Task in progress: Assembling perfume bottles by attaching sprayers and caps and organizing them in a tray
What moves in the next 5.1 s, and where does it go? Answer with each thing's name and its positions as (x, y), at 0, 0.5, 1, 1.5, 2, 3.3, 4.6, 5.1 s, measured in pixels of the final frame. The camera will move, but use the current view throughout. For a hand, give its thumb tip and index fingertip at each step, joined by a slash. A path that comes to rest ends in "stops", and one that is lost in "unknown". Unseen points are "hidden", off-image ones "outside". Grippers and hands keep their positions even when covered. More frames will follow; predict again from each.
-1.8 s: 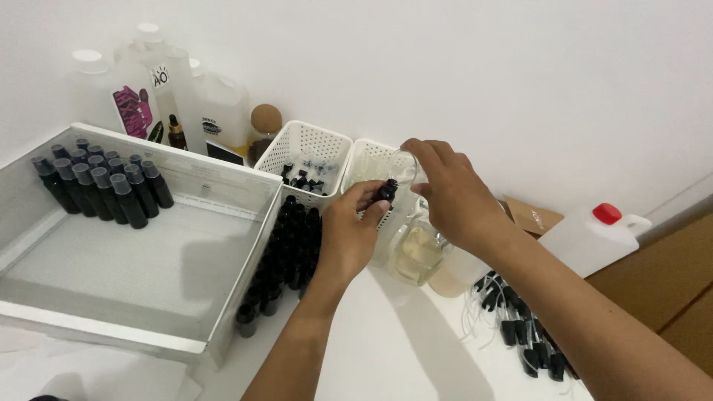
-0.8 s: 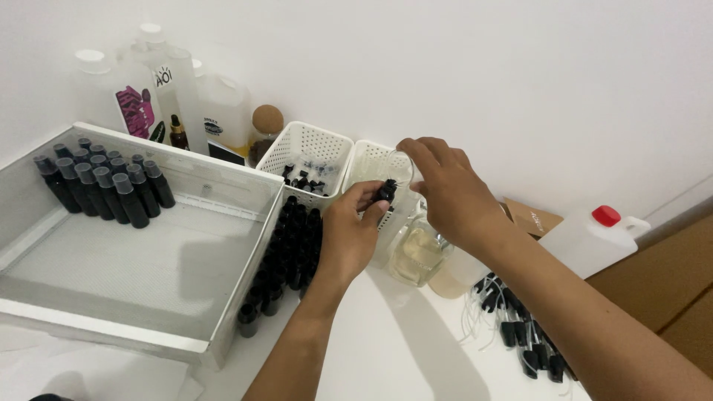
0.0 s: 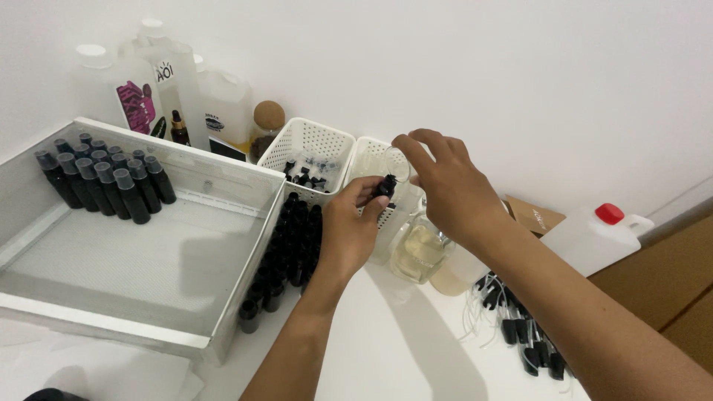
small black perfume bottle: (381, 194) (378, 194) (377, 191) (378, 189) (366, 187) (383, 189) (385, 202) (373, 195)
small clear glass beaker: (405, 166) (402, 167) (437, 170) (453, 350) stops
black sprayer with dip tube: hidden hidden hidden hidden (529, 316) (528, 223) (408, 182) (401, 178)
left hand: (384, 196)/(384, 178) (382, 195)/(381, 178) (377, 195)/(378, 175) (381, 188)/(376, 170) (368, 186)/(360, 164) (386, 197)/(384, 175) (411, 197)/(407, 182) (388, 191)/(383, 175)
right hand: (421, 181)/(398, 146) (426, 184)/(392, 147) (458, 162)/(410, 145) (435, 368)/(448, 332) (518, 314)/(524, 303) (527, 227)/(533, 212) (394, 165)/(402, 166) (380, 164)/(407, 196)

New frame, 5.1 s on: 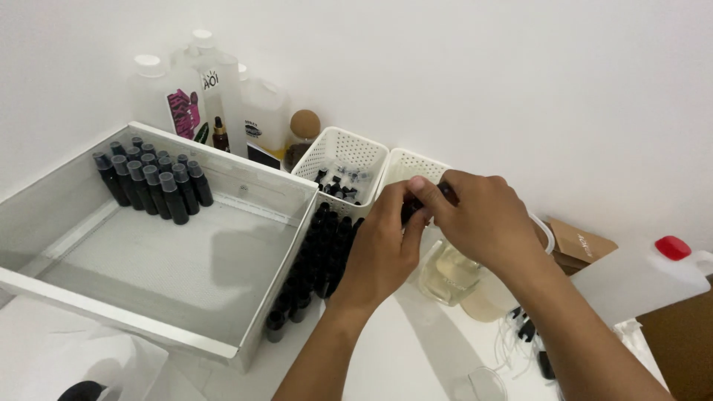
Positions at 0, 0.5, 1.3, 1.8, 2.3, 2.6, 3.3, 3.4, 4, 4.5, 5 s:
small black perfume bottle: (408, 212) (384, 201) (394, 204) (413, 197) (488, 215) (518, 197) (528, 192) (527, 194) (512, 207) (496, 217) (323, 207)
black sprayer with dip tube: (439, 195) (410, 173) (417, 174) (402, 166) (471, 175) (491, 153) (478, 150) (478, 151) (470, 162) (463, 171) hidden
small clear plastic cap: hidden hidden hidden hidden hidden hidden hidden (387, 130) (532, 153) (513, 170) (315, 177)
left hand: (425, 208)/(420, 191) (396, 191)/(401, 181) (414, 200)/(417, 198) (419, 195)/(421, 176) (403, 192)/(393, 171) (366, 154)/(367, 153) (350, 157)/(355, 150) (384, 127)/(384, 126) (498, 141)/(510, 134) (494, 150)/(494, 158) (304, 105)/(309, 138)
right hand: (418, 179)/(444, 213) (394, 172)/(404, 173) (398, 183)/(392, 180) (432, 199)/(428, 163) (485, 226)/(474, 218) (512, 219)/(495, 188) (526, 218)/(503, 186) (528, 218)/(501, 187) (502, 225)/(508, 211) (472, 235)/(498, 220) (560, 258)/(566, 238)

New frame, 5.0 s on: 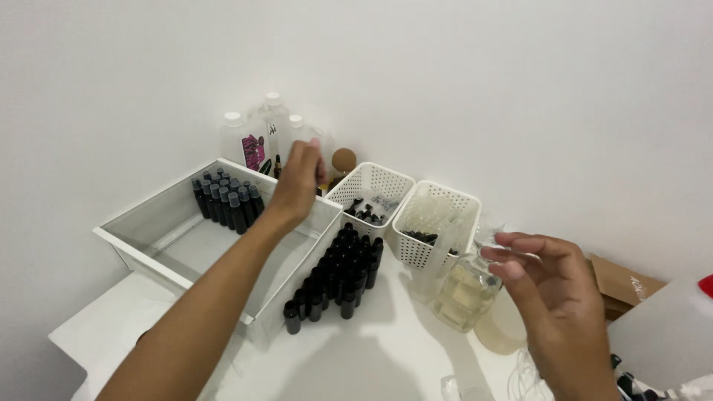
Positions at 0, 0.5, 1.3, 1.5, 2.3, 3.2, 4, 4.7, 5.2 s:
small black perfume bottle: (335, 223) (281, 221) (270, 214) stops
small clear plastic cap: (329, 197) (275, 203) hidden hidden (262, 197) stops
square glass bottle of yellowish liquid: (468, 292) (468, 292) (468, 292) (468, 292) (468, 292) (468, 292) (457, 311) (469, 317) (492, 309)
left hand: (314, 142)/(321, 166) (273, 207)/(278, 202) (260, 199)/(274, 190) (262, 194)/(274, 187) (410, 296)/(411, 272) (419, 301)/(422, 280) (421, 311)/(419, 285) (426, 314)/(416, 299) (423, 313)/(419, 299)
right hand: (510, 266)/(517, 249) (540, 271)/(546, 254) (543, 274)/(546, 259) (551, 275)/(555, 259) (535, 273)/(539, 258) (465, 294)/(505, 263) (443, 321)/(490, 302) (450, 311)/(499, 278) (467, 306)/(496, 253)

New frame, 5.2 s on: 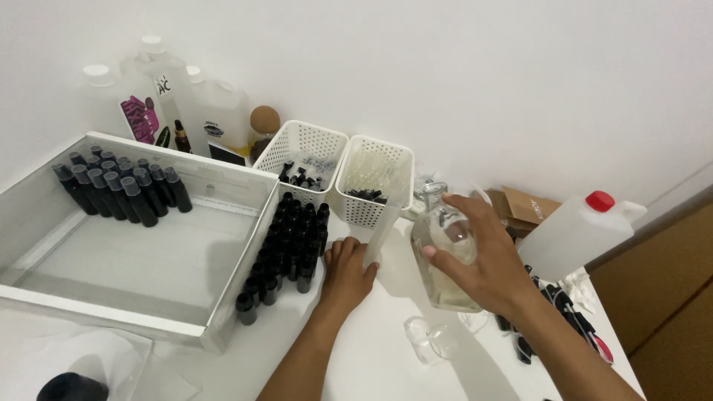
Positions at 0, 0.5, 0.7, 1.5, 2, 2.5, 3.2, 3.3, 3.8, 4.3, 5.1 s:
square glass bottle of yellowish liquid: (449, 252) (448, 250) (453, 249) (463, 245) (464, 243) stops
right hand: (426, 254)/(446, 199) (416, 249)/(417, 201) (420, 246)/(417, 199) (423, 243)/(420, 198) (425, 242)/(422, 198) (424, 239)/(420, 195) (425, 241)/(414, 194) stops

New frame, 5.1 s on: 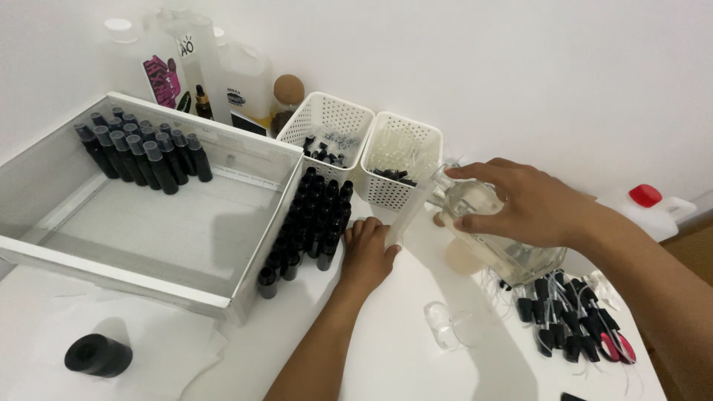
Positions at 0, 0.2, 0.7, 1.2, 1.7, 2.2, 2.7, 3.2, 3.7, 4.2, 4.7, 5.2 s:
square glass bottle of yellowish liquid: (499, 226) (499, 226) (499, 226) (498, 226) (482, 233) (437, 235) (435, 224) (441, 222) stops
translucent squeeze bottle with bent spout: (474, 246) (474, 246) (474, 246) (474, 246) (474, 246) (474, 246) (474, 246) (474, 246) (496, 236) (502, 244) (503, 250) (512, 249)
right hand: (459, 223)/(447, 172) (461, 223)/(448, 173) (460, 224)/(448, 173) (459, 223)/(447, 172) (452, 235)/(461, 174) (427, 252)/(450, 208) (442, 236)/(481, 189) (532, 235)/(561, 228) (472, 245)/(515, 230) (492, 257)/(512, 214) (493, 261)/(508, 222) (502, 257)/(513, 218)

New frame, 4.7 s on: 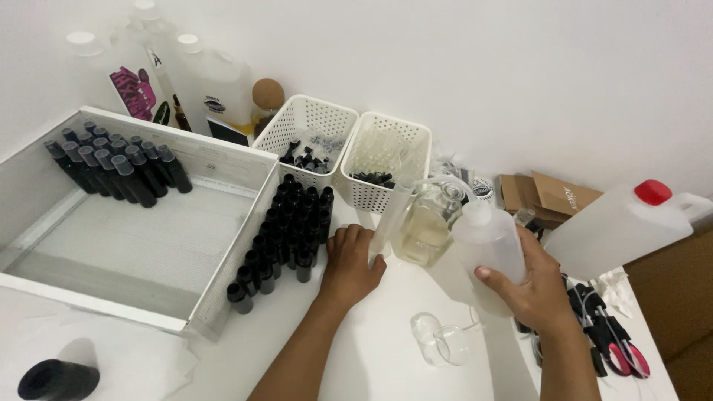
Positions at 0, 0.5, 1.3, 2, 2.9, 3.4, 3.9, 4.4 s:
translucent squeeze bottle with bent spout: (490, 257) (499, 257) (499, 259) (495, 260) (496, 260) (490, 259) (490, 254) (471, 253)
left hand: (380, 258)/(373, 239) (379, 258)/(372, 241) (379, 258)/(373, 239) (377, 257)/(373, 240) (378, 257)/(373, 241) (378, 258)/(374, 239) (366, 249)/(368, 214) (375, 245)/(372, 232)
right hand: (483, 269)/(500, 225) (491, 265)/(504, 222) (492, 268)/(506, 221) (485, 267)/(505, 224) (487, 268)/(507, 225) (483, 272)/(502, 225) (475, 264)/(510, 241) (461, 356)/(469, 294)

